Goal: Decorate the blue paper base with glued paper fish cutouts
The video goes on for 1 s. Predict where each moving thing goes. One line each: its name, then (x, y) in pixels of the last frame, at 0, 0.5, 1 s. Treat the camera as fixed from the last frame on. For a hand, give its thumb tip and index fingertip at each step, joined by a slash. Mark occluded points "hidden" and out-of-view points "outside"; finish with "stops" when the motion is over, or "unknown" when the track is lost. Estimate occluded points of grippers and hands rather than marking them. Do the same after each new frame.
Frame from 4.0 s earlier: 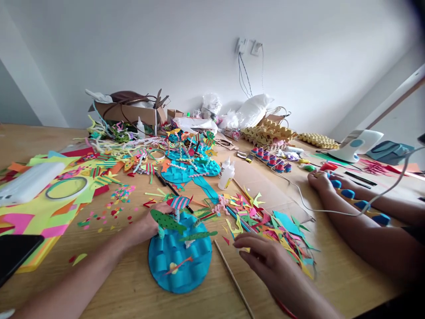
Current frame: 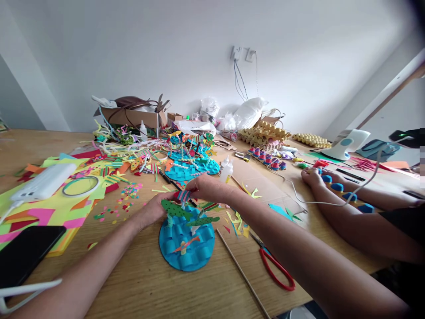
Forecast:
right hand: (190, 197)/(187, 199) (201, 184)/(194, 177) (246, 203)/(240, 199)

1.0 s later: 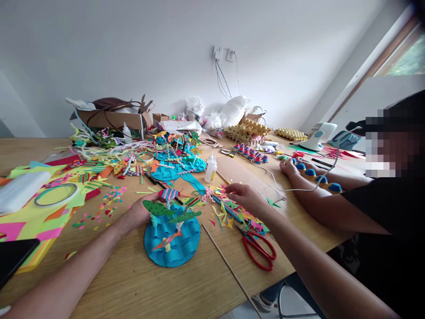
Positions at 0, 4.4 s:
glue bottle with yellow label: (211, 169) (228, 236)
right hand: (228, 195)/(223, 193) (232, 239)/(234, 228)

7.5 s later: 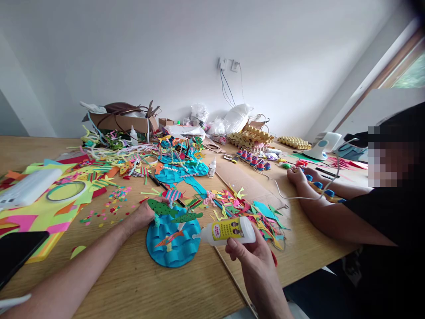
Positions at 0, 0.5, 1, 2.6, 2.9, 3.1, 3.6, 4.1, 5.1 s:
glue bottle with yellow label: (228, 231) (229, 229) (230, 230) (228, 180) (240, 195) (245, 205) (241, 223) (216, 228) (204, 227)
right hand: (228, 237)/(230, 223) (231, 235)/(233, 221) (232, 235)/(233, 223) (235, 180)/(236, 182) (249, 197)/(249, 196) (256, 207)/(255, 206) (245, 226)/(248, 215) (209, 240)/(214, 221) (196, 237)/(203, 225)

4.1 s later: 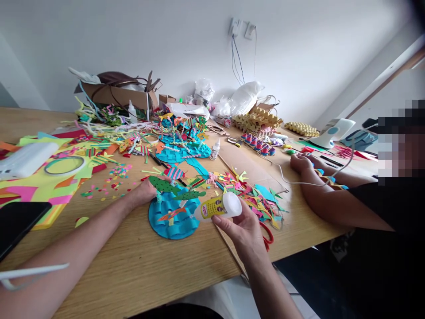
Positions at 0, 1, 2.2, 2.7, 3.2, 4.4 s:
glue bottle with yellow label: (220, 206) (207, 205) stops
right hand: (212, 217)/(217, 200) (198, 214)/(206, 204) (196, 214)/(206, 208) (199, 213)/(207, 206) (199, 213)/(207, 207) (201, 213)/(208, 201)

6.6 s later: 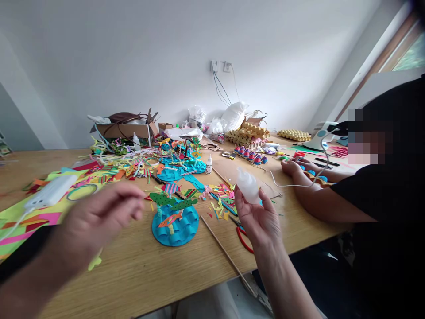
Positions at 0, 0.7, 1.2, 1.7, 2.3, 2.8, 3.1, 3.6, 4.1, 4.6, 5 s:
glue bottle with yellow label: (248, 186) (229, 210) (234, 190) (215, 165) (212, 168) stops
left hand: (157, 222)/(161, 219) (240, 216)/(235, 205) (243, 228)/(237, 206) (145, 239)/(142, 246) (131, 185)/(148, 178) (128, 183)/(147, 174) (129, 184)/(148, 176) (132, 185)/(131, 173) (125, 191)/(125, 179) (126, 196)/(135, 181) (128, 197)/(138, 183)
right hand: (257, 187)/(252, 182) (244, 220)/(238, 212) (230, 204)/(231, 194) (213, 173)/(216, 169) (219, 179)/(221, 177) (195, 172)/(194, 175) (184, 174)/(182, 178) (160, 202)/(139, 212) unknown

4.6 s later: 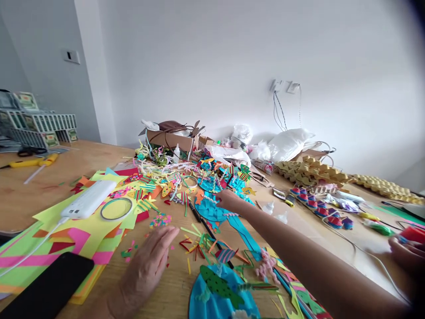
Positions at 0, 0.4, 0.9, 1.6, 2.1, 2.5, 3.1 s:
orange dotted paper fish on a twisted stem: (200, 195) (200, 195) (224, 172) (312, 252) outside outside outside
left hand: (162, 245)/(179, 229) (164, 247)/(182, 232) (165, 248)/(183, 234) outside unknown
right hand: (219, 206)/(217, 203) (215, 203)/(215, 202) (218, 192)/(220, 197) outside unknown

